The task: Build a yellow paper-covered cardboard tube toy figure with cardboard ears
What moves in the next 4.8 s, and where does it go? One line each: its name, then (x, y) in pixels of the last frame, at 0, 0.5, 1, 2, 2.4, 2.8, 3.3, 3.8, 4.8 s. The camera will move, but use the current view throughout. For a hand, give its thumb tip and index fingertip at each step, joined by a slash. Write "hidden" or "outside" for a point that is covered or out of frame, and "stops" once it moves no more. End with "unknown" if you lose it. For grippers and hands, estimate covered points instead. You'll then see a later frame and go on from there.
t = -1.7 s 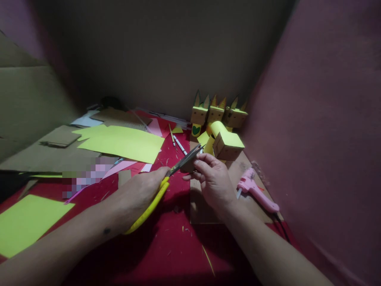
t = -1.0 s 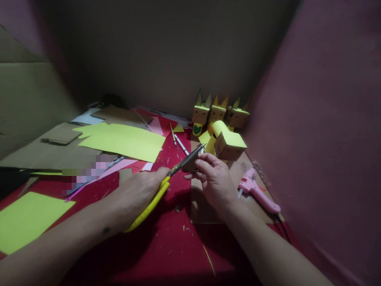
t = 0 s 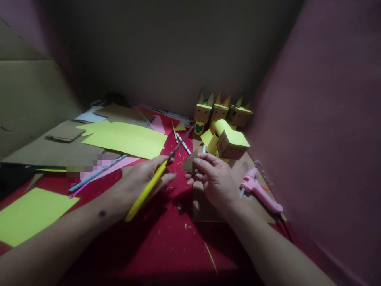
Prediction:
yellow-handled scissors: (163, 166) (158, 156) (154, 155) (160, 155) (155, 151) (157, 152) (162, 157) (157, 150) (158, 152)
small brown cardboard ear piece: (190, 164) (182, 168) (182, 164) (180, 163) (179, 166) (179, 164) (182, 167) (268, 116) (239, 124)
left hand: (178, 178)/(173, 173) (178, 169)/(176, 157) (177, 162)/(174, 152) (183, 171)/(174, 173) (181, 166)/(173, 150) (180, 169)/(174, 155) (187, 173)/(180, 163) (178, 160)/(172, 152) (176, 162)/(172, 152)
right hand: (192, 158)/(196, 160) (188, 163)/(184, 169) (181, 171)/(187, 170) (179, 172)/(186, 171) (178, 175)/(184, 174) (182, 174)/(182, 173) (181, 169)/(184, 170) (264, 119)/(266, 115) (241, 128)/(242, 125)

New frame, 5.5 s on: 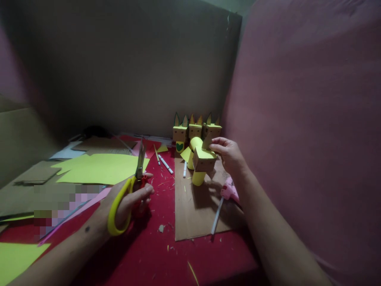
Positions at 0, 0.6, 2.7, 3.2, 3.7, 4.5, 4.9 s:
yellow-handled scissors: (136, 178) (136, 177) (136, 177) (135, 179) (150, 191) (154, 195) (154, 195)
small brown cardboard ear piece: (207, 142) (207, 142) (209, 143) (204, 142) (176, 161) (172, 168) (172, 170)
left hand: (156, 185)/(152, 177) (157, 185)/(152, 175) (158, 184)/(152, 175) (154, 185)/(151, 175) (152, 199)/(156, 178) (148, 201)/(159, 182) (148, 201)/(158, 191)
right hand: (209, 147)/(210, 144) (208, 145)/(210, 143) (208, 145)/(210, 143) (205, 145)/(212, 138) (178, 160)/(181, 156) (174, 164)/(177, 162) (174, 165)/(177, 164)

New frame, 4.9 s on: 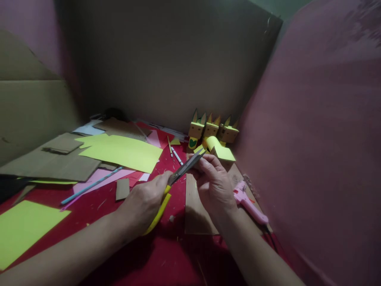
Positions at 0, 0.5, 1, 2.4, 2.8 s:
yellow-handled scissors: (169, 184) (168, 186) (159, 170) (150, 166) (155, 170)
small brown cardboard ear piece: (197, 163) (196, 164) (186, 168) (176, 178) (177, 180)
left hand: (164, 189)/(173, 181) (161, 193)/(169, 190) (172, 173)/(168, 165) (172, 176)/(172, 176) (173, 180)/(172, 189)
right hand: (200, 159)/(202, 158) (198, 159)/(201, 159) (190, 166)/(191, 163) (176, 192)/(176, 170) (175, 187)/(173, 173)

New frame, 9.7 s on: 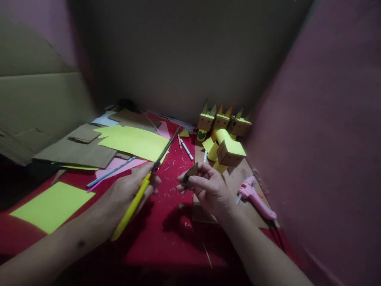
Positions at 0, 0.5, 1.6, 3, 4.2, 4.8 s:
yellow-handled scissors: (150, 173) (165, 149) (167, 151) (172, 157) stops
small brown cardboard ear piece: (190, 175) (189, 182) (185, 174) (183, 176) (184, 172) (185, 172)
left hand: (158, 178)/(164, 171) (184, 169)/(183, 155) (184, 165)/(185, 152) (188, 176)/(185, 168) (186, 171)/(184, 162) (187, 172)/(185, 165)
right hand: (188, 178)/(194, 174) (192, 179)/(184, 171) (183, 178)/(182, 175) (183, 177)/(181, 171) (183, 173)/(186, 173) (183, 174)/(189, 174)

